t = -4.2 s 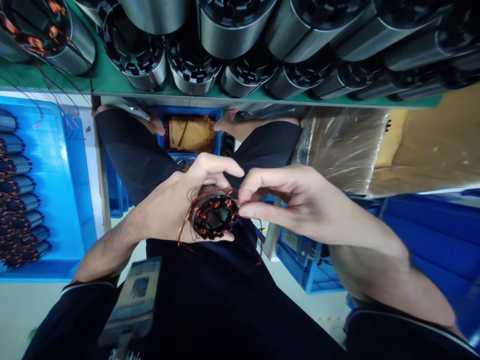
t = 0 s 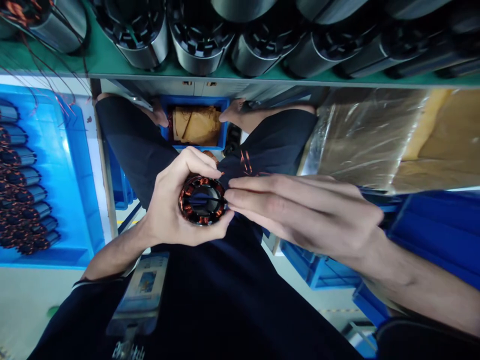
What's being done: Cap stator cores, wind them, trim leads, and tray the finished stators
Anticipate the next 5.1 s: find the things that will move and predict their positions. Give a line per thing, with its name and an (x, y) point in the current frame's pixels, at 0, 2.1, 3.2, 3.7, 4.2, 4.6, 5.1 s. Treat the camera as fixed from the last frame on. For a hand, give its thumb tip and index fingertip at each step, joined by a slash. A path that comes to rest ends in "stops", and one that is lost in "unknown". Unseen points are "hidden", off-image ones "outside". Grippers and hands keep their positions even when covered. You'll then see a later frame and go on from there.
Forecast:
copper-wound stator: (203, 201) (223, 213) (183, 193) (174, 187) (157, 169) (189, 175) (196, 158)
wire cutters with light blue handles: hidden hidden hidden hidden (394, 144) (295, 141) (254, 133)
left hand: (239, 220)/(220, 182) (257, 213)/(236, 212) (166, 179)/(195, 180) (165, 184)/(177, 166) (172, 175)/(162, 149) (208, 186)/(196, 163) (191, 166)/(181, 166)
right hand: (252, 217)/(235, 219) (265, 210)/(284, 230) unknown

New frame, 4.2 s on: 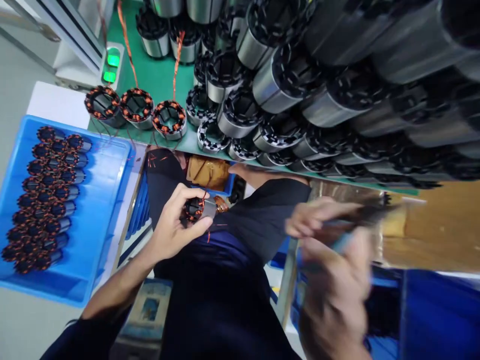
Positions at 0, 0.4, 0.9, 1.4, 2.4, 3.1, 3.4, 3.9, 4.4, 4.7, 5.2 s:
copper-wound stator: (199, 210) (226, 220) (231, 207) (224, 202) (212, 195) (205, 186) (217, 204) (221, 215) (222, 219) stops
wire cutters with light blue handles: (356, 225) (298, 210) (269, 197) (249, 233) (226, 201) (218, 178) (233, 199) (250, 228) (252, 241) (250, 231) (251, 238)
left hand: (210, 217)/(206, 197) (237, 230)/(234, 212) (228, 213)/(216, 211) unknown
right hand: (298, 217)/(290, 203) (250, 211)/(246, 215) (246, 206)/(243, 208) (247, 236)/(230, 218) (217, 199)/(219, 209) (207, 179)/(212, 188) (222, 213)/(217, 209) (240, 227)/(226, 211) (249, 231)/(230, 211) (244, 229)/(230, 208) (251, 231)/(232, 207)

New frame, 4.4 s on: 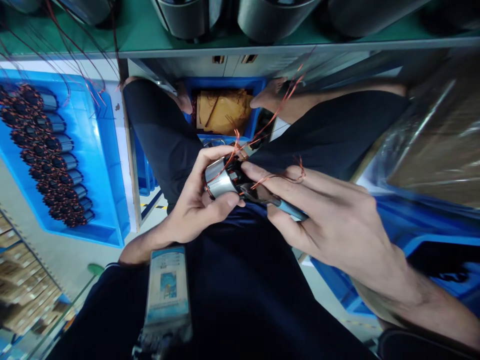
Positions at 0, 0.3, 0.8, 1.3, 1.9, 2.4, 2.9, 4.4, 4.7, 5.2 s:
copper-wound stator: (225, 180) (229, 179) (230, 177) (229, 172) (228, 185) (231, 185) (221, 175) (97, 227) stops
wire cutters with light blue handles: (276, 202) (275, 188) (276, 199) (272, 183) (269, 197) (270, 199) (257, 184) (224, 152) (222, 165) (243, 175)
left hand: (240, 201)/(241, 156) (229, 184)/(233, 154) (235, 192)/(237, 154) (240, 187)/(225, 158) (224, 188)/(227, 179) (228, 197)/(227, 181) (221, 176)/(221, 172) (103, 227)/(97, 231) (42, 179)/(5, 165) outside
right hand: (271, 191)/(238, 167) (264, 188)/(240, 162) (274, 191)/(242, 160) (265, 182)/(246, 149) (267, 188)/(241, 156) (263, 190)/(239, 160) (253, 180)/(234, 156) (210, 178)/(212, 159) (214, 181)/(209, 165) (235, 183)/(228, 168)

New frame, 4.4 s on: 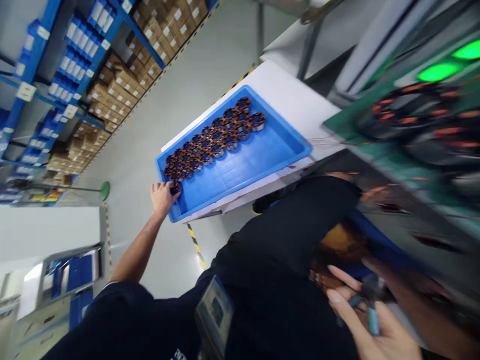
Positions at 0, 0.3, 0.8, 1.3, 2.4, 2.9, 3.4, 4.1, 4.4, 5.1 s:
copper-wound stator: (401, 112) (401, 112) (372, 95) outside outside outside outside (423, 345) outside (449, 351)
wire cutters with light blue handles: (371, 298) (356, 303) (371, 342) hidden outside outside (366, 279) outside outside outside
left hand: (179, 193)/(174, 189) (258, 174)/(250, 148) (388, 124)/(336, 121) outside outside/(466, 359) outside unknown
right hand: (325, 293)/(330, 274) (334, 304)/(328, 278) (360, 339)/(346, 306) outside outside outside (348, 277)/(343, 275) (394, 355)/(389, 342) outside outside

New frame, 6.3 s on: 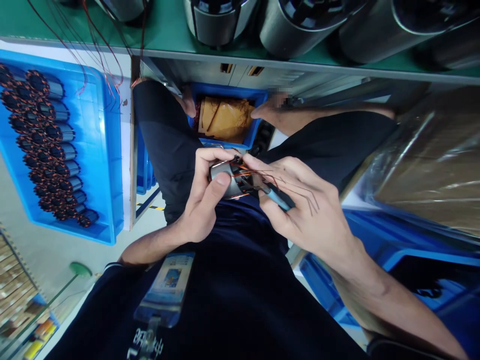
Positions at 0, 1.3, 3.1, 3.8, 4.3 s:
copper-wound stator: (229, 179) (235, 180) (83, 216) (80, 225) (80, 225)
copper-wound stator: outside outside outside outside (171, 183)
wire cutters with light blue handles: (271, 193) (270, 189) hidden (232, 193) (260, 162)
left hand: (227, 177)/(230, 161) (230, 155)/(221, 171) (95, 210)/(87, 211) outside/(45, 4) (171, 211)/(180, 153)

